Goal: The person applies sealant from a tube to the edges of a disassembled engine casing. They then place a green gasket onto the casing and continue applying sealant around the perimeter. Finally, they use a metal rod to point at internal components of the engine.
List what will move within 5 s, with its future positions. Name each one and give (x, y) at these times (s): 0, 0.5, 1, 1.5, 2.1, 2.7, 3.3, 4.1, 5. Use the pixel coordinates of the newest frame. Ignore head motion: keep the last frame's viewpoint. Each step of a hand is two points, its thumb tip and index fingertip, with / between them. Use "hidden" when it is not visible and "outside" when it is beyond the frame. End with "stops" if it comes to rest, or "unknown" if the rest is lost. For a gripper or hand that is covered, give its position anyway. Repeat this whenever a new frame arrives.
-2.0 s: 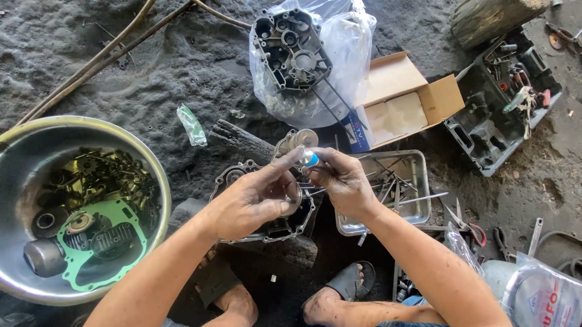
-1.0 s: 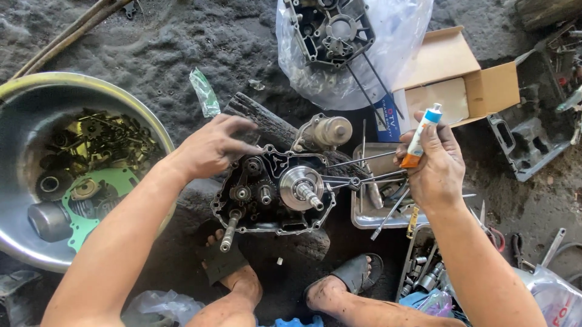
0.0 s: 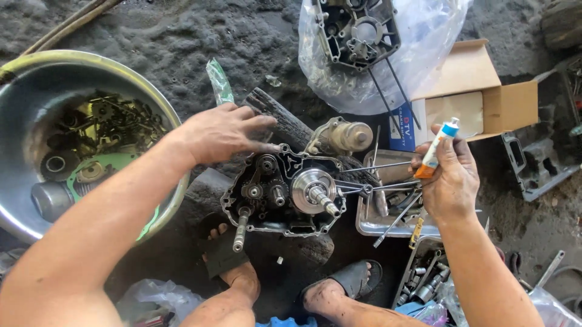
white, blue and orange sealant tube: (436, 150) (428, 153) (418, 156) (413, 160) (429, 162) (375, 268) (406, 282) outside (396, 313)
small white tube cap: (280, 260) (280, 260) (280, 260) (280, 260) (280, 260) (280, 260) (312, 269) (377, 288) hidden
left hand: (230, 137)/(280, 148) (219, 162)/(256, 156) (232, 172)/(251, 156) (225, 177)/(253, 160) (217, 196)/(242, 176) (271, 298)/(264, 293) (354, 266)/(351, 261) (365, 291)/(360, 260) (361, 286)/(347, 280)
right hand: (447, 139)/(435, 128) (440, 139)/(430, 129) (433, 141)/(422, 130) (426, 143)/(416, 132) (438, 144)/(434, 147) (359, 263)/(361, 253) (361, 270)/(361, 256) outside/(426, 309) (361, 289)/(360, 277)

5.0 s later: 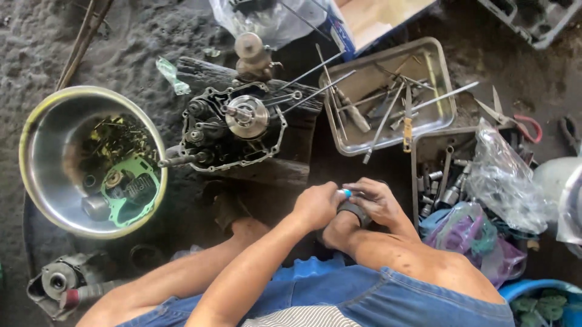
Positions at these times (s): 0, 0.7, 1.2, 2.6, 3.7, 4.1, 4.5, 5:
white, blue and orange sealant tube: (349, 193) (336, 187) hidden (345, 171) stops
green gasket: (130, 191) (130, 191) (130, 191) outside (218, 137) (248, 121) (249, 125) (250, 126)
small white tube cap: hidden (324, 185) hidden (330, 164) stops
left hand: (344, 195)/(334, 198) (314, 225)/(302, 200) outside outside (160, 119)/(131, 85) (208, 98)/(197, 69) (195, 93)/(192, 74) (204, 118)/(187, 94)
right hand: (348, 201)/(344, 190) (335, 192)/(332, 183) (336, 168)/(328, 155) (263, 190)/(235, 161) (273, 135)/(275, 114) (291, 127)/(298, 107) (297, 135)/(306, 113) (297, 136)/(310, 116)

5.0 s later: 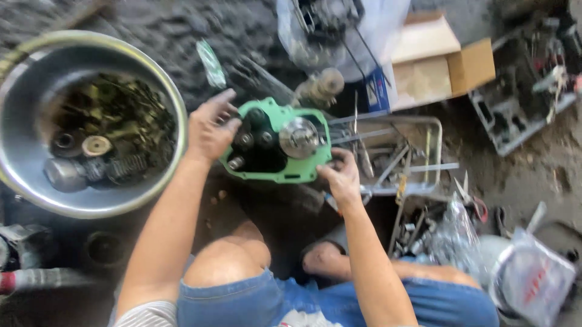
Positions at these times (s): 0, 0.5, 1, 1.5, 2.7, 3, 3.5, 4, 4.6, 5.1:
left hand: (238, 120)/(233, 93) (276, 213)/(282, 204) (296, 199)/(308, 187) (228, 178)/(215, 174) (276, 108)/(273, 85) (276, 108)/(276, 86) (300, 106)/(283, 84) (253, 88)/(245, 77) (271, 210)/(274, 193) (220, 187)/(223, 166)
right hand: (319, 166)/(332, 151) (310, 170)/(330, 157) (313, 169)/(326, 158) (325, 157)/(336, 153) (328, 112)/(335, 112) (317, 118)/(327, 117) (314, 117)/(327, 117) (346, 125)/(353, 129) (318, 164)/(331, 160) (298, 175)/(321, 164)

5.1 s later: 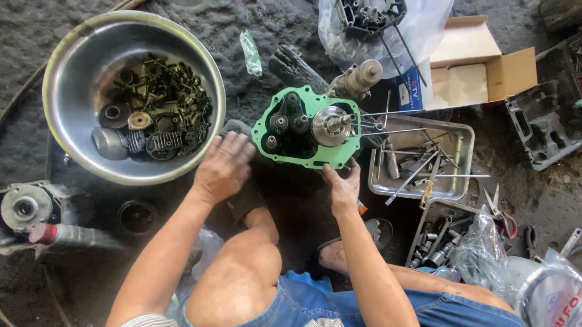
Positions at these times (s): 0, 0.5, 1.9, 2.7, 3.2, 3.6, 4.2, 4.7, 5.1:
white, blue and orange sealant tube: (361, 209) hidden (362, 248) (349, 234) (352, 225) (385, 188) (376, 195) (374, 192) (374, 190)
small white tube cap: hidden hidden hidden (342, 237) (324, 230) (324, 215) (324, 189) stops
left hand: (249, 165)/(254, 144) (259, 120)/(242, 108) (361, 258)/(357, 255) (356, 241)/(343, 220) (324, 221)/(326, 229) (321, 191)/(317, 183) (366, 218)/(368, 187) (356, 217)/(354, 186) (355, 221)/(363, 186)
right hand: (323, 163)/(347, 156) (361, 149)/(359, 151) (369, 257)/(357, 255) (356, 248)/(349, 239) (357, 238)/(355, 225) (389, 187)/(378, 172) (380, 200)/(371, 189) (377, 200)/(374, 186) (386, 198)/(380, 186)

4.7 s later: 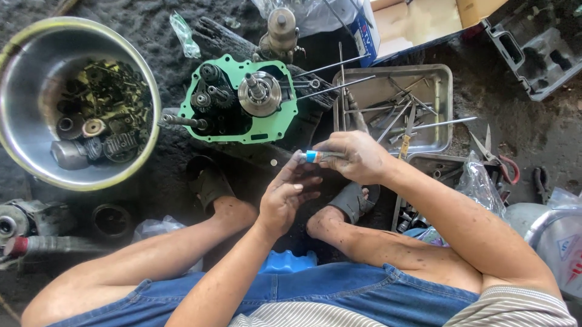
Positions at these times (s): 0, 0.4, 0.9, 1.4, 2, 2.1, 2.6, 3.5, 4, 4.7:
white, blue and orange sealant tube: (319, 157) (318, 155) (322, 151) (397, 85) (388, 89) (388, 88) (382, 90) (371, 98) (364, 104) (360, 104)
left hand: (300, 187)/(300, 154) (298, 190)/(308, 152) (294, 192)/(306, 156) (287, 130)/(296, 105) (293, 141)/(294, 112) (290, 126)/(292, 97) (281, 135)/(290, 115) (302, 147)/(286, 107) (272, 167)/(264, 134) (267, 172)/(277, 140)
right hand: (318, 164)/(314, 150) (327, 161)/(319, 149) (324, 157)/(321, 145) (397, 75)/(400, 69) (385, 79)/(388, 73) (386, 79)/(389, 74) (380, 82)/(383, 76) (363, 92)/(367, 83) (358, 98)/(361, 89) (354, 96)/(358, 88)

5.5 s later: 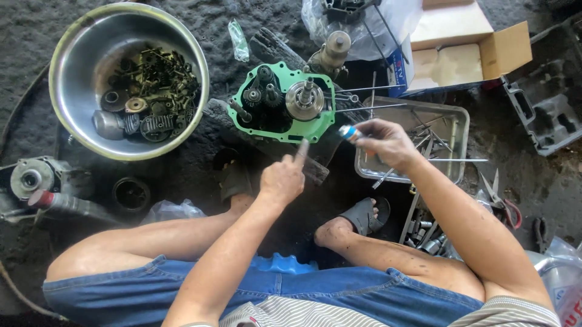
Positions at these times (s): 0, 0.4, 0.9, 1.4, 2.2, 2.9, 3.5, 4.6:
white, blue and orange sealant tube: (356, 138) (324, 151) (322, 154) (324, 146) (359, 124) (334, 134) (323, 147) (323, 148)
left hand: (299, 177)/(306, 141) (287, 171)/(287, 142) (308, 185)/(306, 150) (308, 187)/(312, 156) (250, 166)/(242, 127) (264, 170)/(267, 137) (305, 181)/(303, 143) (306, 192)/(312, 162)
right hand: (356, 145)/(355, 128) (325, 159)/(321, 144) (323, 161)/(320, 148) (325, 154)/(323, 140) (355, 123)/(358, 110) (334, 142)/(334, 126) (322, 156)/(319, 139) (321, 156)/(319, 140)

